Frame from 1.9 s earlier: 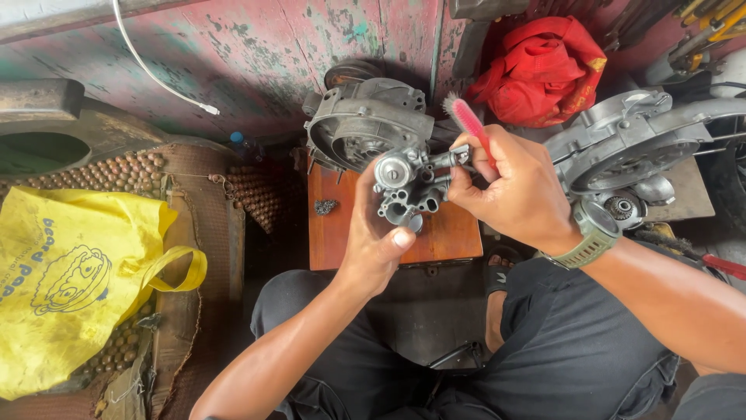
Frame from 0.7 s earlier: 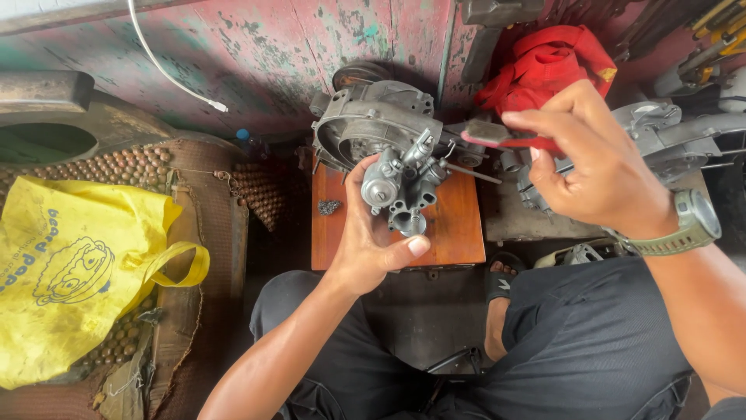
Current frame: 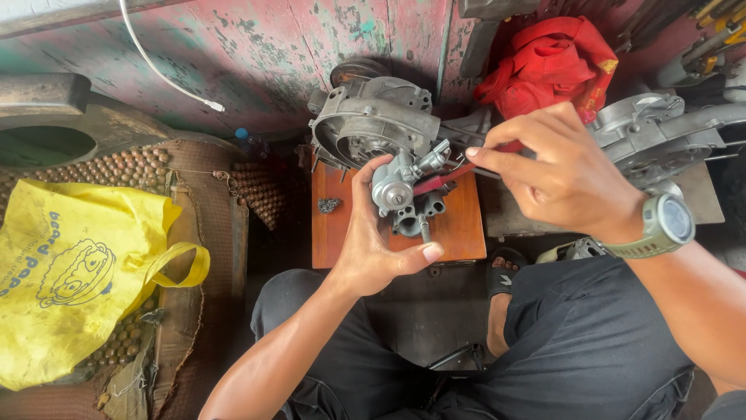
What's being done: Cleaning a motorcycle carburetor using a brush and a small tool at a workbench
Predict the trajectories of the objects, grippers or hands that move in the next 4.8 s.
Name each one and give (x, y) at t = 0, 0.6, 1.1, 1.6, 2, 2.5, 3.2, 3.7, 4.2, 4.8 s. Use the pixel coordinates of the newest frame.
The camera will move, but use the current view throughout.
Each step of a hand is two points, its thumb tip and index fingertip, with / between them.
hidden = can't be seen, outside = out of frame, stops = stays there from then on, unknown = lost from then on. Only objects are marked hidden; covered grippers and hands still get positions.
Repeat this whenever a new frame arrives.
silver metal carburetor: (407, 194) (407, 193) (408, 195) (415, 204) (411, 202) (409, 199) (387, 174) (386, 174) stops
red toothbrush: (469, 168) (505, 138) (500, 143) (466, 172) (464, 170) (482, 151) (482, 140) (453, 171) (441, 212) (479, 156)
left hand: (438, 248)/(396, 160) (424, 250)/(393, 160) (377, 255)/(392, 152) (382, 261)/(403, 152) (372, 269)/(401, 155) (372, 267)/(404, 147) (347, 185)/(386, 170) (337, 176)/(392, 155) (333, 176)/(387, 160) (314, 171)/(405, 173)
right hand: (504, 150)/(474, 155) (532, 127)/(513, 126) (509, 142)/(496, 138) (474, 167)/(463, 165) (470, 159)/(458, 164) (491, 144)/(479, 145) (497, 139)/(481, 136) (464, 174)/(456, 165) (454, 208)/(452, 207) (487, 160)/(477, 154)

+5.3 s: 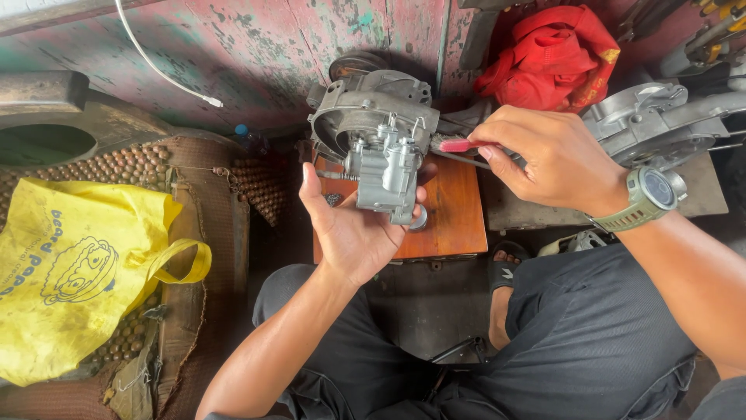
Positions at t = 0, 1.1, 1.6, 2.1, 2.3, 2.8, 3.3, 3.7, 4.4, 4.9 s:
red toothbrush: (478, 145) (475, 143) (479, 139) (451, 176) (464, 151) (445, 184) (471, 150) (472, 154) (473, 159) (458, 182)
left hand: (302, 162)/(412, 155) (299, 165)/(414, 157) (321, 165)/(404, 171) (350, 161)/(401, 146) (353, 166)/(401, 148) (355, 166)/(401, 147) (361, 171)/(406, 154) (369, 178)/(410, 166) (382, 192)/(400, 142) (391, 201)/(398, 155)
right hand: (489, 145)/(477, 139) (487, 141)/(476, 137) (497, 127)/(478, 129) (477, 155)/(461, 161) (486, 128)/(479, 140) (468, 163)/(453, 170) (504, 123)/(484, 138) (495, 131)/(485, 140) (509, 134)/(483, 144) (475, 159)/(466, 165)

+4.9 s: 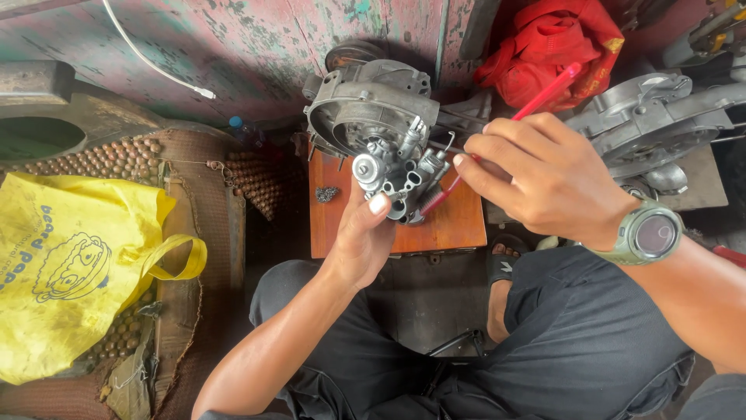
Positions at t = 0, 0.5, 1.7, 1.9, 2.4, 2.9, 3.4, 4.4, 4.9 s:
silver metal carburetor: (400, 175) (404, 178) (408, 184) (410, 185) (410, 185) (412, 184) (414, 185) stops
red toothbrush: (458, 178) (509, 118) (479, 140) (463, 159) (478, 140) (463, 159) (475, 148) (468, 161) (475, 176)
left hand: (389, 199)/(397, 150) (410, 231)/(388, 154) (443, 253)/(390, 156) (442, 251)/(392, 155) (443, 250)/(393, 157) (448, 253)/(392, 157) (451, 256)/(394, 157) (452, 255)/(395, 157) (456, 260)/(399, 160)
right hand: (477, 154)/(467, 161) (542, 84)/(519, 101) (511, 115)/(491, 126) (487, 142)/(474, 148) (513, 116)/(493, 126) (503, 139)/(474, 147) (523, 128)/(488, 135) (517, 136)/(483, 146) (531, 146)/(486, 157)

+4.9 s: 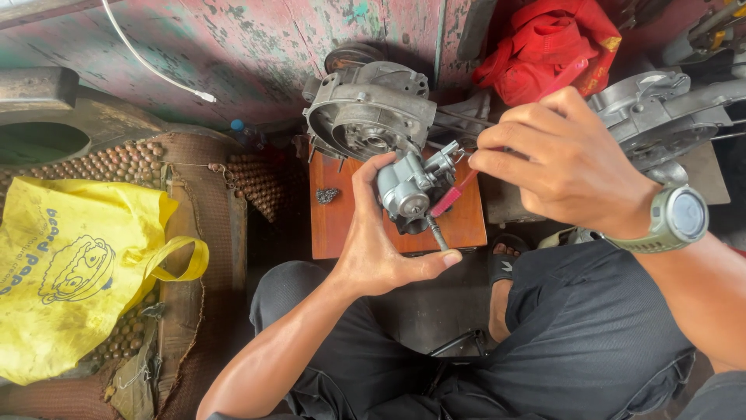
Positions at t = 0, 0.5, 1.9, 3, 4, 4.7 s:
silver metal carburetor: (414, 187) (409, 183) (394, 164) (388, 169) stops
red toothbrush: (471, 175) (476, 173) (480, 146) (472, 143) (463, 151) (463, 157)
left hand: (452, 258)/(395, 160) (447, 250)/(388, 156) (416, 224)/(370, 146) (317, 169)/(405, 153) (319, 168)/(408, 152) (326, 157)/(404, 153)
right hand: (526, 145)/(482, 157) (529, 136)/(484, 158) (493, 146)/(483, 142) (493, 122)/(472, 132) (481, 148)/(471, 140) (485, 136)/(471, 142)

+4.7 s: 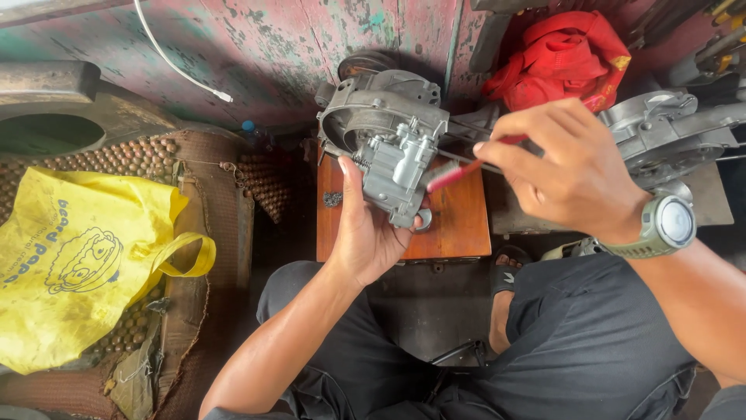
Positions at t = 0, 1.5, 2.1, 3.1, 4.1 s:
silver metal carburetor: (396, 173) (402, 181) (405, 180) (404, 181) (403, 190)
red toothbrush: (477, 163) (475, 157) (448, 195) (462, 180) (496, 133)
left hand: (342, 157)/(418, 157) (354, 152)/(424, 173) (357, 155)/(426, 165) (355, 152)/(428, 171) (352, 154)/(437, 180)
right hand: (500, 144)/(486, 149) (502, 138)/(480, 141) (491, 169)/(460, 176) (516, 160)/(475, 162) (526, 105)/(501, 120)

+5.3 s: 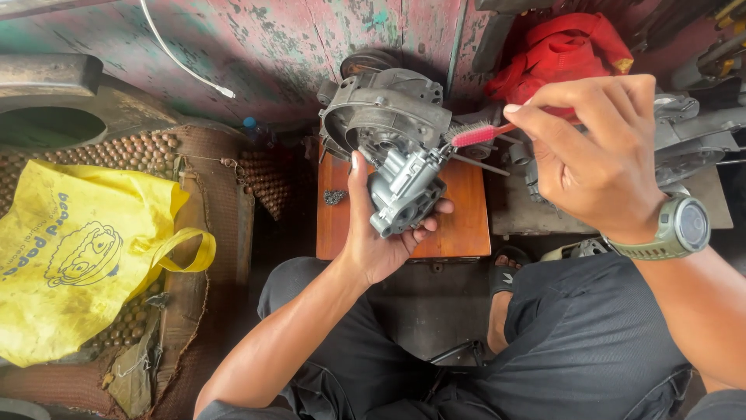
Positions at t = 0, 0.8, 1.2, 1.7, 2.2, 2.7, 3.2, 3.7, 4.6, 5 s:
silver metal carburetor: (407, 188) (395, 182) (395, 181) (396, 182) (398, 183) (401, 179) (395, 181) (394, 175) stops
red toothbrush: (508, 127) (478, 151) (476, 151) (492, 133) (471, 157) (444, 181) (463, 168) (460, 177) (476, 168) (464, 175)
left hand: (354, 154)/(440, 186) (361, 154)/(426, 181) (362, 154)/(426, 176) (362, 153)/(428, 183) (366, 153)/(429, 174) (367, 152)/(431, 180) (363, 154)/(426, 174) (358, 154)/(421, 170) stops
right hand: (545, 104)/(509, 115) (499, 133)/(486, 144) (496, 135)/(485, 143) (504, 132)/(496, 124) (479, 155)/(475, 147) (462, 175)/(451, 175) (488, 156)/(471, 156) (486, 163)/(470, 166) (503, 161)/(484, 160) (481, 166)/(474, 167)

